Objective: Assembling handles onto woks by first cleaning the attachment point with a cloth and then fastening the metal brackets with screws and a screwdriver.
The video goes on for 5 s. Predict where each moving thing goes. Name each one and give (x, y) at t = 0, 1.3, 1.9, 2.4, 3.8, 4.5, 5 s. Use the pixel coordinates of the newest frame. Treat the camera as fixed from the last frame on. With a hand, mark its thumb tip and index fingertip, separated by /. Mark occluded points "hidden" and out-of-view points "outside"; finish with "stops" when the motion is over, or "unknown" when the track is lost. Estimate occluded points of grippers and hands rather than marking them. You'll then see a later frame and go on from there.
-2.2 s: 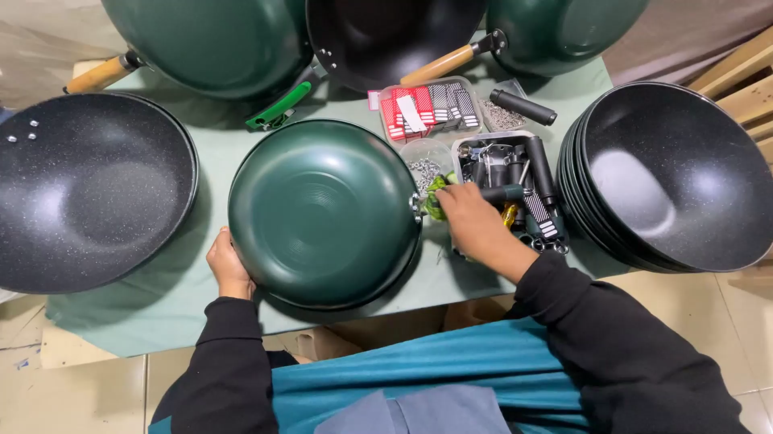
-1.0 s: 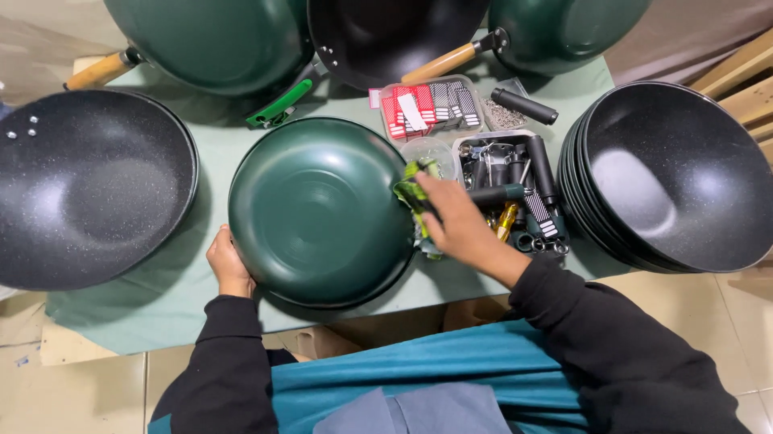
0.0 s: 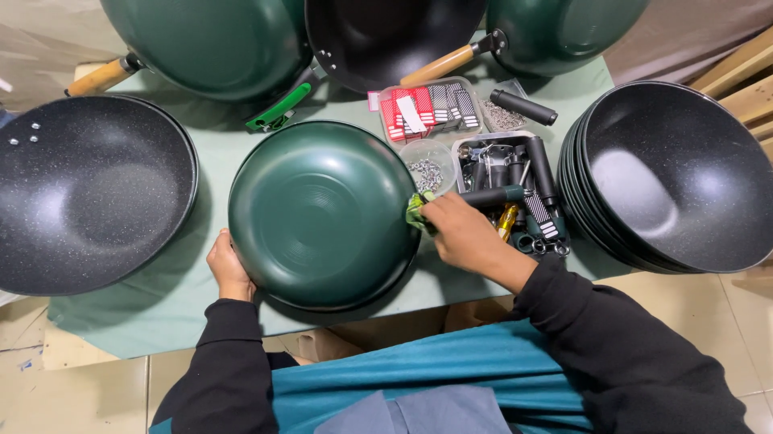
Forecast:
green patterned cloth: (418, 211) (424, 194) (420, 241) (425, 194) (415, 211) (375, 236) (380, 215)
right hand: (442, 230)/(426, 215) (436, 214)/(425, 202) (435, 243)/(433, 247) (438, 213)/(427, 202) (429, 213)/(421, 179) (384, 260)/(370, 230) (395, 233)/(388, 196)

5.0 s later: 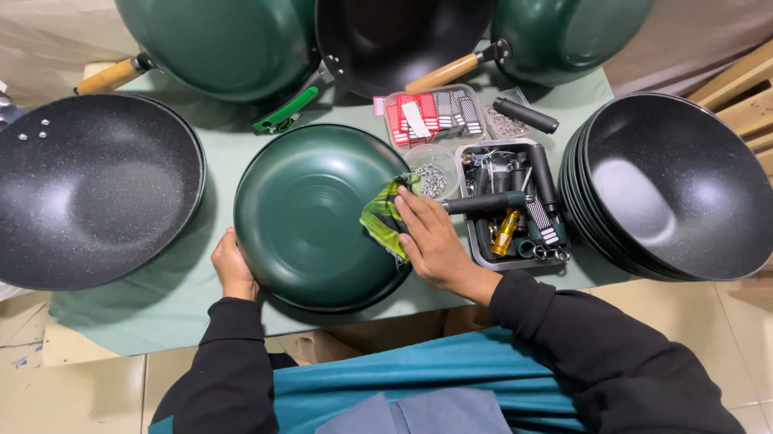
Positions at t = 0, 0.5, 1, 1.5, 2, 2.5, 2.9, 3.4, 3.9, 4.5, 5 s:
green wok with black handle: (325, 216) (326, 214) (330, 216) (327, 223) (341, 209) (338, 217) (338, 214) stops
green patterned cloth: (386, 217) (391, 188) (376, 160) (291, 146) (260, 223) (314, 170) (373, 155) (332, 223) (292, 291) (367, 191) (425, 202)
right hand: (400, 235)/(395, 199) (403, 199)/(399, 167) (391, 166)/(381, 145) (285, 129)/(301, 135) (224, 251)/(222, 235) (328, 189)/(321, 155) (385, 162)/(385, 143) (349, 243)/(341, 213) (275, 318)/(259, 304) (389, 206)/(376, 175) (432, 213)/(426, 187)

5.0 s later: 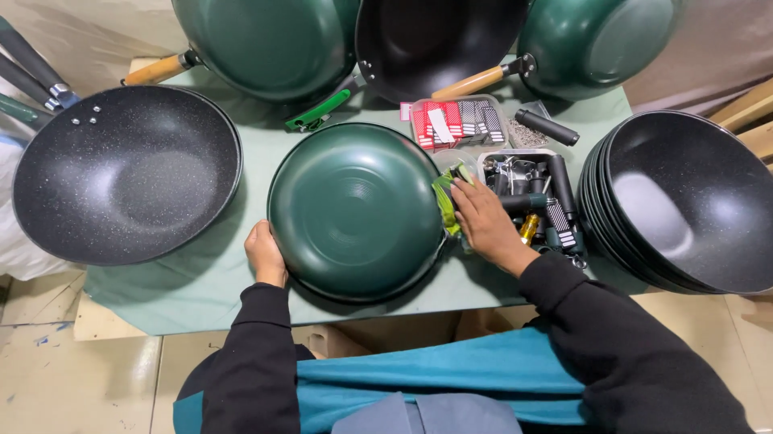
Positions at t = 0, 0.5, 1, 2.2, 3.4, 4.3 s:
green wok with black handle: (356, 210) (357, 210) (353, 209) (349, 198) (382, 233) (380, 174)
green patterned cloth: (449, 203) (505, 203) (449, 242) (457, 234) hidden hidden
left hand: (268, 227)/(275, 237) (268, 226)/(275, 236) (266, 226)/(273, 234) (258, 221)/(262, 233) (292, 249)/(277, 204) (309, 253)/(274, 217)
right hand: (455, 213)/(450, 188) (522, 199)/(518, 178) (463, 246)/(460, 243) (446, 249)/(452, 214) (459, 221)/(474, 189) (467, 253)/(438, 233)

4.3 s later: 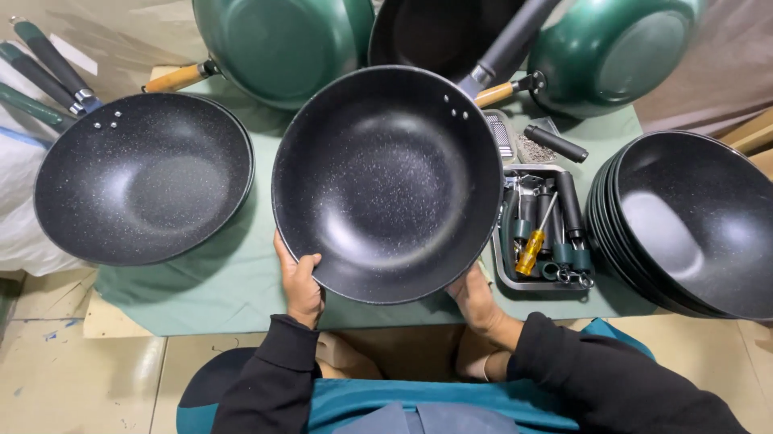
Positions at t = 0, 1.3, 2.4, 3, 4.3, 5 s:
green wok with black handle: (388, 184) (389, 168) (244, 193) (133, 180) stops
left hand: (316, 259)/(283, 223) (291, 227)/(286, 218) (192, 301)/(203, 342) (110, 289)/(143, 298) (108, 264)/(116, 269) (150, 251)/(124, 271)
right hand: (472, 266)/(444, 245) (444, 252)/(451, 227) (364, 174)/(368, 154) (244, 125)/(245, 112) (235, 136)/(240, 121) (243, 164)/(257, 152)

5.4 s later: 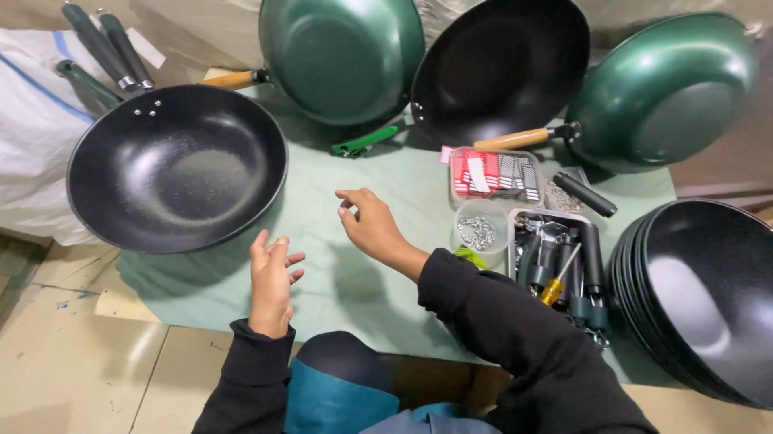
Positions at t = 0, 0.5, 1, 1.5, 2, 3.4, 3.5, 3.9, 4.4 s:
speckled wok without handle: (717, 299) (717, 299) (717, 299) (717, 299) (717, 299) (694, 294) stops
left hand: (282, 242)/(263, 236) (449, 238)/(453, 232) (580, 278)/(579, 277) (658, 311)/(646, 311) (659, 306)/(638, 313) (663, 312)/(635, 312) (667, 311)/(638, 311) (672, 315)/(635, 310) (682, 320)/(639, 317)
right hand: (342, 209)/(337, 194) (507, 246)/(501, 229) (620, 295)/(615, 279) (686, 358)/(666, 347) (711, 366)/(681, 358) (724, 362)/(679, 356) (731, 363)/(675, 356) (709, 362)/(668, 355) (697, 364)/(662, 354)

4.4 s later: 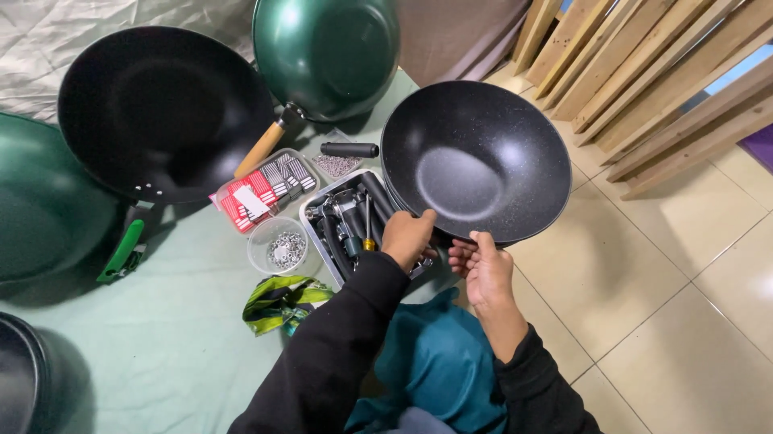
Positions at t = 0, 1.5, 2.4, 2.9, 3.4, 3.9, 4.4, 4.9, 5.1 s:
speckled wok without handle: (476, 162) (472, 158) (476, 156) (477, 138) (412, 120) (277, 148) (164, 246) (149, 303) (157, 309)
left hand: (432, 215)/(420, 228) (432, 217)/(428, 236) (431, 215)/(428, 232) (424, 219)/(428, 237) (372, 222)/(383, 244) (280, 273)/(305, 297) (222, 343)/(258, 356) (220, 371)/(249, 371) (222, 372)/(250, 373)
right hand: (473, 233)/(455, 241) (473, 226)/(457, 238) (470, 228)/(477, 237) (468, 228)/(468, 237) (423, 222)/(424, 235) (336, 251)/(350, 263) (256, 309)/(265, 320) (239, 335)/(244, 354) (243, 337)/(248, 355)

